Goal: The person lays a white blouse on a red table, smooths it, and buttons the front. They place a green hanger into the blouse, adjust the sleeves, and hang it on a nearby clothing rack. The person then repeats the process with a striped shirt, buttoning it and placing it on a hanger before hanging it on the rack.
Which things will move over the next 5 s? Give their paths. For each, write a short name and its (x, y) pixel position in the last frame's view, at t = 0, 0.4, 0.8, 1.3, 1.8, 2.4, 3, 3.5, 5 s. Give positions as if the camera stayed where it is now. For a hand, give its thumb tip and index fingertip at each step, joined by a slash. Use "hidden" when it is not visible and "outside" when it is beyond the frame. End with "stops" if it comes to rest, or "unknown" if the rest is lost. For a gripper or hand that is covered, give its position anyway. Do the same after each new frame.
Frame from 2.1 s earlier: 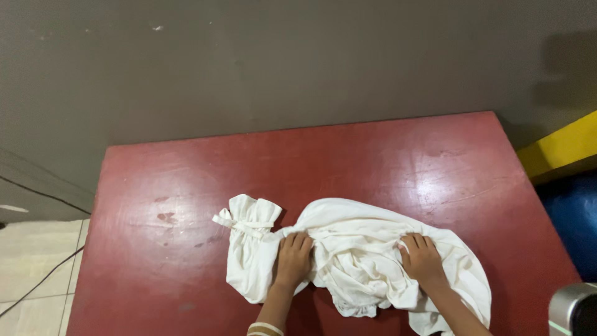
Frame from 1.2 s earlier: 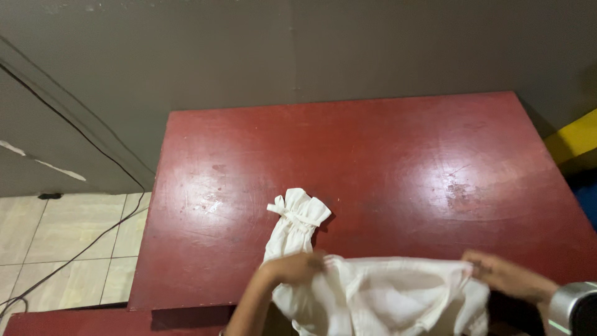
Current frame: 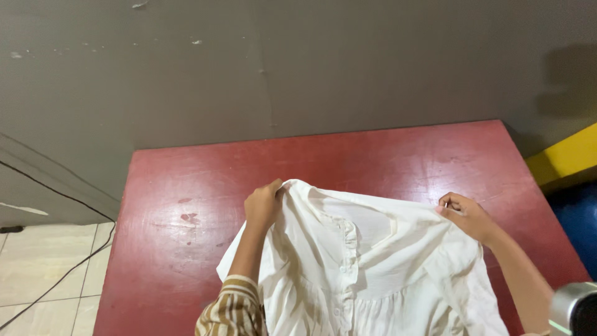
white blouse: (364, 266) (352, 265) (350, 271) (356, 265) (358, 243) (367, 251) (365, 258) (369, 254) (366, 231)
left hand: (285, 186)/(279, 191) (286, 210)/(284, 199) (284, 224)/(284, 220) (276, 202)/(274, 202) (285, 197)/(281, 170) (289, 243)/(285, 220) (309, 297)/(308, 287) (322, 222)/(321, 206) (360, 197)/(344, 198)
right hand: (439, 210)/(440, 210) (419, 211)/(420, 204) (408, 225)/(408, 220) (422, 199)/(424, 197) (401, 200)/(400, 173) (409, 237)/(411, 216) (397, 268)/(398, 256) (388, 214)/(376, 206) (370, 197)/(367, 191)

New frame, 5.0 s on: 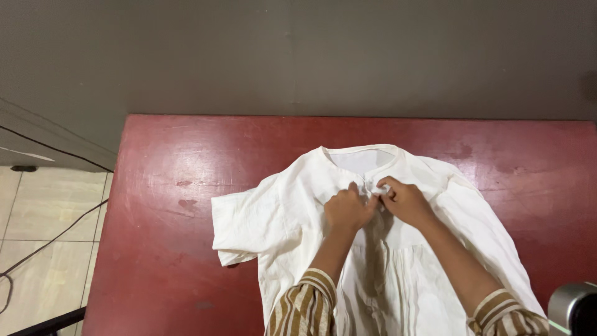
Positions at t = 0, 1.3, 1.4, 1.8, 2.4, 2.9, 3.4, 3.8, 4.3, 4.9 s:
white blouse: (375, 238) (379, 242) (376, 241) (374, 239) (373, 239) (372, 242) (372, 237) (375, 241) (347, 183) (347, 183)
left hand: (372, 199)/(353, 197) (368, 212)/(363, 209) (367, 210)/(360, 204) (367, 208)/(361, 202) (351, 215)/(341, 194) (329, 232)/(318, 209) (337, 245)/(328, 217) (364, 245)/(360, 217) (484, 285)/(495, 260) outside
right hand: (384, 199)/(381, 190) (377, 213)/(374, 209) (374, 212)/(373, 209) (373, 211)/(370, 210) (384, 215)/(387, 206) (411, 221)/(418, 199) (404, 244)/(409, 220) (460, 250)/(471, 230) outside outside

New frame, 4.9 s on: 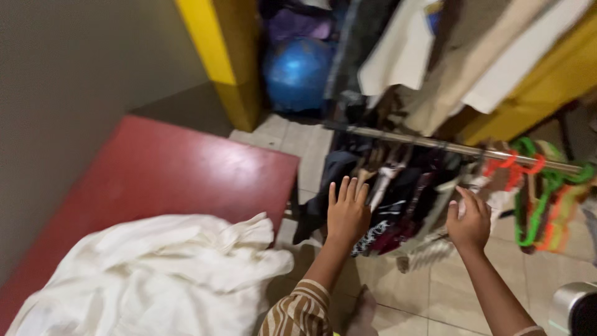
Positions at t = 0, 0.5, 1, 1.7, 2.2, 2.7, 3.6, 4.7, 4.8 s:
green plastic hanger: (535, 198) (535, 198) (553, 206) (560, 200) (548, 205) (506, 219) (296, 217) (140, 314) (129, 319)
left hand: (365, 206)/(364, 183) (476, 204)/(477, 188) (482, 206)/(480, 188) (468, 206)/(471, 190) (445, 216)/(449, 200) (405, 222)/(412, 204) (248, 227)/(246, 227) outside outside
right hand: (453, 202)/(458, 187) (529, 229)/(548, 224) (543, 233)/(558, 223) (546, 224)/(559, 224) (544, 236)/(551, 237) (506, 261)/(512, 257) (331, 206)/(332, 200) (170, 280)/(163, 276) (151, 287)/(146, 283)

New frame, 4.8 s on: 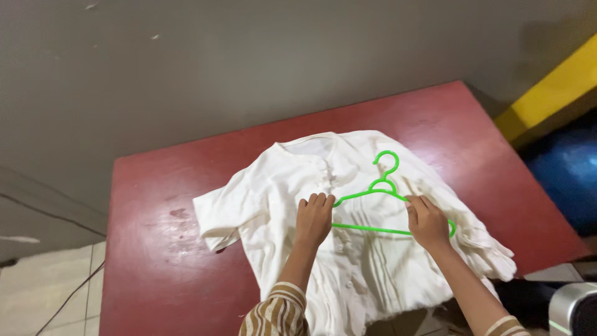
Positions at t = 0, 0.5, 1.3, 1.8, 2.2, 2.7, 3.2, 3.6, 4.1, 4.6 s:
white blouse: (347, 238) (346, 220) (346, 213) (341, 214) (344, 214) (350, 216) stops
green plastic hanger: (381, 205) (396, 171) (362, 167) (329, 154) (321, 157) (318, 156) (309, 155) (309, 156) (306, 155) (317, 158)
left hand: (326, 206)/(331, 203) (322, 192)/(316, 173) (321, 180)/(318, 170) (291, 163)/(285, 162) (309, 168)/(302, 166) (293, 167)/(294, 162) (286, 170)/(287, 164) (288, 170)/(288, 166) (287, 168)/(284, 166) (296, 168)/(292, 162)
right hand: (408, 204)/(406, 197) (412, 164)/(418, 171) (372, 159)/(377, 162) (335, 157)/(341, 160) (327, 162)/(331, 161) (368, 163)/(368, 157) (379, 164)/(377, 152) (374, 162)/(381, 149) (373, 167)/(371, 158) (374, 161)/(378, 152)

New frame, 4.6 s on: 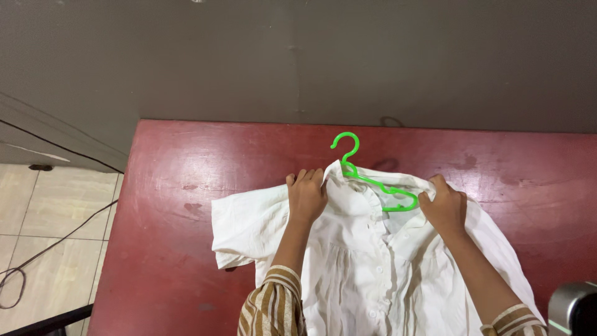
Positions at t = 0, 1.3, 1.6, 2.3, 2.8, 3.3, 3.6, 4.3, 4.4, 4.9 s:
white blouse: (378, 254) (381, 255) (382, 252) (378, 250) (380, 248) (379, 242) (376, 240) (376, 242) (377, 240) (372, 245)
green plastic hanger: (353, 174) (377, 172) (385, 169) (384, 167) (386, 156) (373, 146) (376, 143) stops
left hand: (324, 181)/(321, 174) (349, 186)/(349, 181) (351, 186)/(343, 183) (331, 183)/(333, 181) (314, 179)/(314, 171) (319, 174)/(317, 168) (338, 191)/(327, 158) (335, 196)/(330, 173) (341, 214)/(337, 198) (345, 232)/(339, 211)
right hand: (422, 192)/(430, 183) (398, 184)/(398, 180) (406, 175)/(410, 179) (405, 170)/(409, 174) (425, 181)/(432, 175) (409, 174)/(416, 158) (408, 183)/(421, 155) (409, 192)/(422, 166) (407, 207)/(416, 185) (393, 229)/(397, 205)

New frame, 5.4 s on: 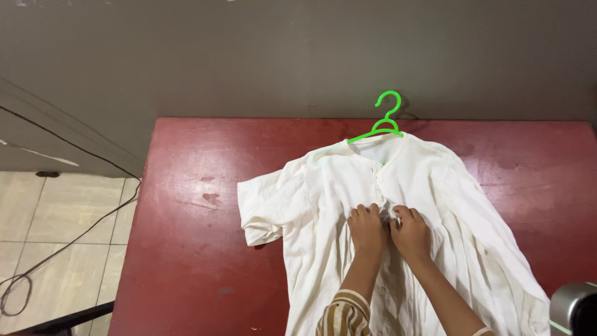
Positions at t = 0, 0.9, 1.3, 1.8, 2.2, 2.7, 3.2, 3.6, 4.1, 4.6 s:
white blouse: (390, 241) (385, 237) (383, 238) (383, 236) (380, 236) stops
left hand: (382, 221)/(374, 214) (364, 215)/(364, 208) (365, 212)/(369, 209) (365, 208)/(362, 212) (371, 212)/(370, 205) (367, 211)/(370, 207) (371, 212)/(371, 207) (375, 211)/(373, 205) (372, 212)/(371, 208) (374, 191)/(360, 191)
right hand: (394, 219)/(395, 209) (390, 213)/(394, 212) (384, 212)/(381, 210) (387, 210)/(384, 212) (384, 212)/(383, 210) (381, 212)/(379, 211) (383, 211)/(379, 211) (376, 210)/(374, 214) (379, 210)/(374, 212) (385, 203)/(385, 214)

